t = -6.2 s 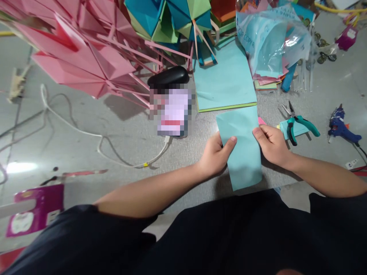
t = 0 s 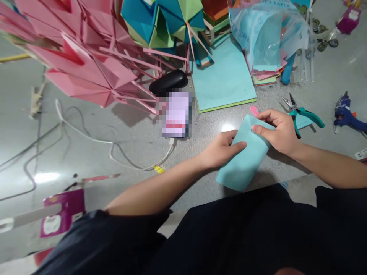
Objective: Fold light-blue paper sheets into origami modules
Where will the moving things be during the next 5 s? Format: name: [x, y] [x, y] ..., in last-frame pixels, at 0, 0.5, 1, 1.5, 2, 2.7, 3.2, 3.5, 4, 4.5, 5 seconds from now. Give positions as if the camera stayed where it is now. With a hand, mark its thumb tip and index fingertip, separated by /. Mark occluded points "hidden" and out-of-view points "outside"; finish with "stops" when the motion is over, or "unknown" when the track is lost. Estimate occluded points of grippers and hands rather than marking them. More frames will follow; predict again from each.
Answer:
light-blue folded paper square: [245, 156] [242, 140] [238, 150] [237, 155] [237, 153] [238, 154] [240, 154] [247, 152] [253, 156] [256, 158] [259, 156]
left hand: [253, 145]/[247, 144] [240, 131]/[235, 127] [237, 124]/[233, 128] [239, 125]/[230, 137] [237, 124]/[232, 135] [239, 125]/[231, 136] [237, 128]/[231, 119] [233, 126]/[232, 122] [236, 139]/[237, 126] [240, 145]/[238, 134] [239, 136]/[235, 134]
right hand: [250, 126]/[255, 123] [255, 119]/[263, 134] [244, 130]/[261, 141] [241, 135]/[260, 142] [254, 121]/[265, 139] [248, 124]/[261, 137] [245, 123]/[263, 135] [249, 119]/[264, 131] [249, 121]/[257, 129] [245, 141]/[254, 131] [245, 139]/[254, 131]

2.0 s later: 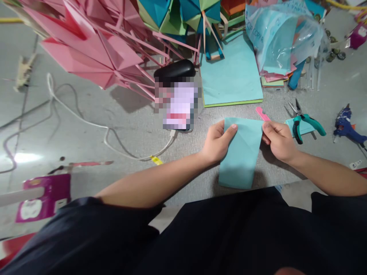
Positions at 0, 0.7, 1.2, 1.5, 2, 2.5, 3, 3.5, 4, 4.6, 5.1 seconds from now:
light-blue folded paper square: [241, 153] [241, 154] [243, 154] [250, 152] [256, 156] [259, 159] [262, 158] [262, 158] [262, 158] [259, 155] [250, 153]
left hand: [245, 123]/[236, 134] [246, 125]/[235, 135] [243, 128]/[237, 118] [240, 125]/[238, 121] [243, 138]/[243, 126] [246, 145]/[243, 133] [246, 135]/[240, 134] [246, 143]/[245, 132] [247, 144]/[246, 132] [241, 135]/[241, 124] [236, 129]/[232, 115]
right hand: [263, 122]/[269, 141] [256, 125]/[265, 139] [252, 124]/[266, 137] [256, 120]/[268, 134] [256, 121]/[262, 131] [250, 141]/[258, 133] [250, 139]/[258, 132] [250, 139]/[256, 132] [249, 141]/[257, 131] [252, 127]/[260, 132] [260, 120]/[273, 136]

